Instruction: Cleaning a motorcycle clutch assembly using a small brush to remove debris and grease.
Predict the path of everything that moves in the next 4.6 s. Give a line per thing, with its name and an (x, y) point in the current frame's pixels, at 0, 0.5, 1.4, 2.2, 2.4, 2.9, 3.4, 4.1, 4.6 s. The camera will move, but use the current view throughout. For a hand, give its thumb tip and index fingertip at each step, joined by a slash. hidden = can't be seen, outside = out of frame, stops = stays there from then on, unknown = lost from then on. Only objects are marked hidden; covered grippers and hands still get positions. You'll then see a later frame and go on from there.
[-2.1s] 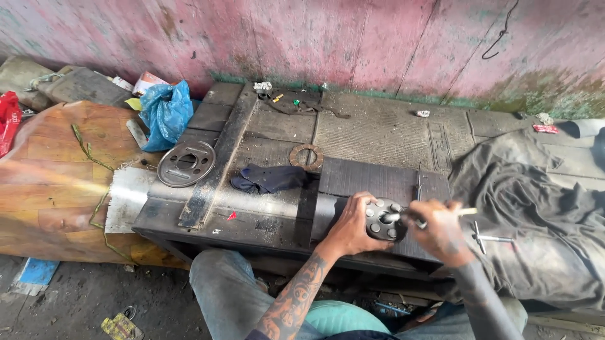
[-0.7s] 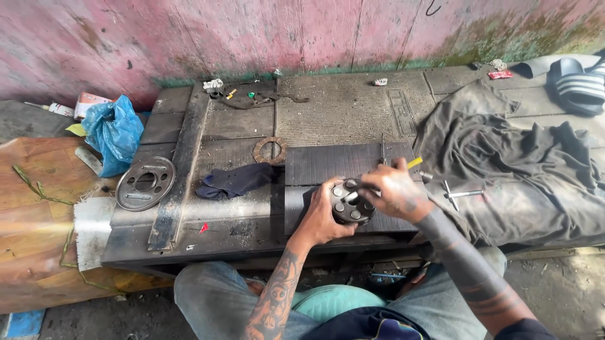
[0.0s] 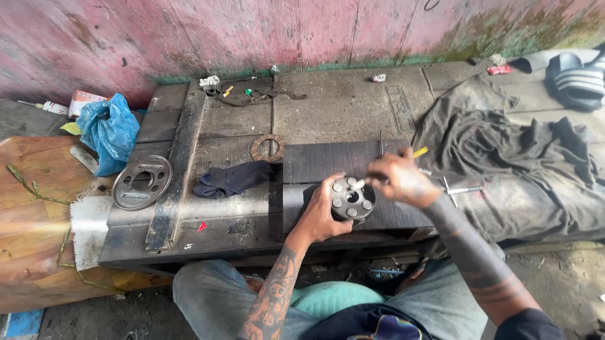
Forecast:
small yellow-handled brush: (389, 169) (385, 174) (383, 162) (403, 169) (410, 172) (403, 178) (395, 172) (403, 179) (411, 186)
left hand: (353, 227)/(344, 177) (364, 221)/(336, 172) (351, 218)/(338, 171) (339, 213)/(336, 172) (335, 208)/(336, 168) (335, 209)/(339, 170) (337, 209)/(339, 170) stops
right hand: (371, 184)/(370, 177) (365, 183)/(368, 178) (361, 175)/(363, 170) (378, 177)/(380, 176) (383, 180)/(388, 180) (375, 185)/(381, 185) (372, 176)/(379, 176) (375, 183)/(386, 185) (384, 190)/(396, 191)

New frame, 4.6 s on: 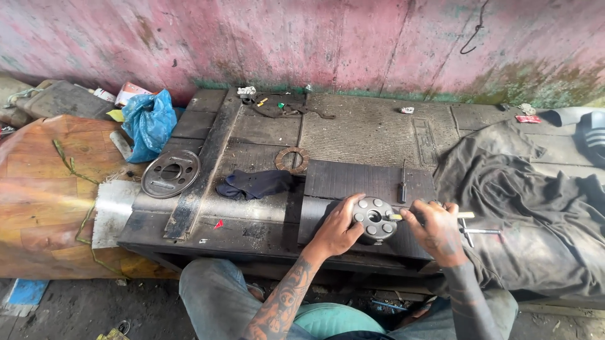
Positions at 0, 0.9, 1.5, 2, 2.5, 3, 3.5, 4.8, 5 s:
small yellow-handled brush: (430, 216) (425, 200) (408, 197) (408, 203) (416, 198) (420, 193) (418, 195) (401, 190) (406, 187)
left hand: (359, 225)/(365, 193) (363, 220)/(368, 192) (360, 214)/(361, 191) (374, 231)/(364, 194) (369, 223)/(364, 191) (368, 222)/(365, 188) (368, 223)/(365, 189) (362, 220)/(359, 184) (362, 221)/(360, 184)
right hand: (403, 215)/(413, 218) (398, 199)/(410, 203) (383, 201)/(391, 203) (381, 209)/(394, 212) (387, 205)/(393, 202) (393, 193)/(402, 197) (390, 201)/(398, 201) (374, 198)/(384, 197) (381, 196)/(390, 194)

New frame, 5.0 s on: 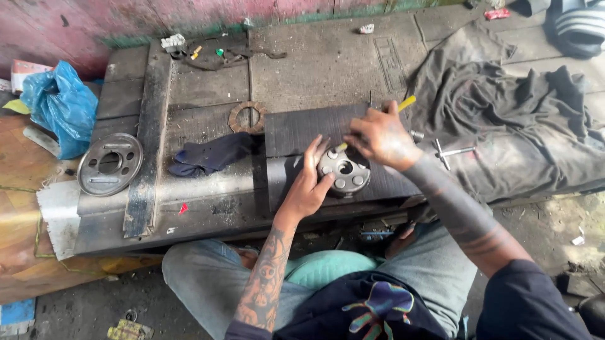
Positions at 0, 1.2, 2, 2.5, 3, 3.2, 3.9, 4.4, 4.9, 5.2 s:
small yellow-handled brush: (374, 125) (398, 155) (423, 181) (398, 205) (369, 167) (377, 177) (363, 171) (364, 171) (360, 175) (371, 175)
left hand: (332, 176)/(322, 135) (359, 197)/(325, 137) (357, 202)/(331, 158) (355, 203)/(331, 144) (357, 201)/(335, 147) (361, 205)/(334, 151) (358, 203)/(326, 142) (359, 205)/(321, 138) (362, 202)/(331, 146) (362, 201)/(332, 149)
right hand: (350, 141)/(358, 136) (354, 168)/(365, 168) (407, 188)/(409, 179) (400, 217)/(402, 199) (376, 185)/(369, 170) (386, 193)/(379, 183) (369, 180)/(362, 168) (364, 176)/(363, 162) (365, 186)/(359, 172) (380, 180)/(370, 170)

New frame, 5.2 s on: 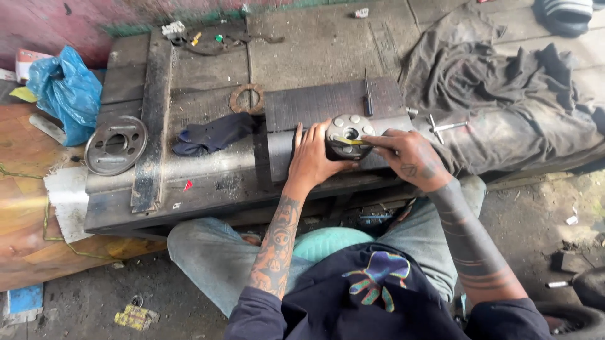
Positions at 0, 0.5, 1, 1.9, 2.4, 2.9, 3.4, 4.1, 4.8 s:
small yellow-handled brush: (369, 144) (373, 129) (393, 135) (393, 131) (389, 135) (388, 137) (383, 136) (380, 133) (419, 123)
left hand: (361, 167)/(331, 120) (358, 168)/(330, 121) (359, 166)/(331, 119) (359, 166)/(329, 124) (359, 166)/(328, 126) (359, 163)/(329, 125) (359, 164)/(329, 127) (359, 161)/(329, 124) (371, 157)/(331, 106)
right hand: (378, 148)/(368, 139) (372, 131)/(375, 129) (379, 146)/(373, 140) (390, 138)/(387, 136) (397, 142)/(396, 145) (394, 144)/(394, 142) (387, 144)/(388, 143) (381, 138)/(378, 134) (393, 127)/(404, 126)

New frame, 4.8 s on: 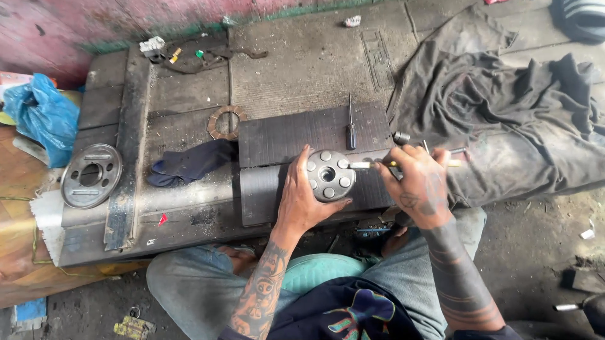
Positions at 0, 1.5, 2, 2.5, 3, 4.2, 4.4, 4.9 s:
round metal clutch assembly: (329, 176) (326, 178) (312, 185) (317, 181) (303, 171) (288, 167) stops
small yellow-handled brush: (405, 164) (374, 142) (357, 140) (382, 158) (355, 169) (335, 160) (316, 162) (324, 147)
left hand: (350, 204)/(306, 146) (324, 213)/(315, 144) (304, 219)/(297, 139) (331, 213)/(314, 160) (315, 191)/(302, 164) (271, 163)/(276, 163) (271, 167)/(276, 168) (264, 159)/(274, 176)
right hand: (376, 168)/(389, 167) (353, 154)/(362, 153) (338, 156)/(350, 154) (361, 164)/(370, 163) (359, 174)/(353, 161) (321, 165)/(318, 161) (299, 169)/(296, 166) (302, 161)/(307, 160)

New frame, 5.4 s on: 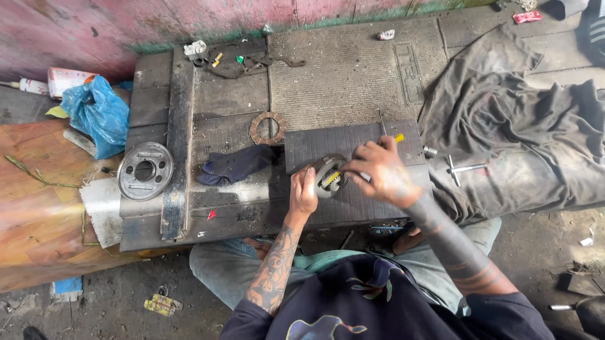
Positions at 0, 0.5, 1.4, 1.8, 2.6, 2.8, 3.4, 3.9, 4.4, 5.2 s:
round metal clutch assembly: (330, 176) (338, 177) (336, 173) (344, 178) (342, 183) (343, 182) (343, 187) (342, 187) (343, 188) (344, 192)
small yellow-handled brush: (363, 160) (402, 166) (385, 178) (391, 170) (392, 178) (393, 173) stops
left hand: (307, 169)/(317, 182) (337, 187)/(335, 171) (358, 192)/(331, 150) (369, 201)/(338, 158) (366, 199)/(340, 164) (365, 198)/(339, 164) (364, 204)/(342, 172) (360, 201)/(341, 171) (359, 200)/(342, 161) (357, 207)/(350, 170)
right hand: (345, 174)/(347, 174) (385, 172)/(385, 168) (370, 187)/(372, 185) (380, 172)/(380, 169) (378, 180)/(379, 178) (382, 178)/(384, 175) (383, 180)/(381, 178) (380, 176)/(378, 172) (386, 179)/(386, 175) (377, 178)/(378, 176)

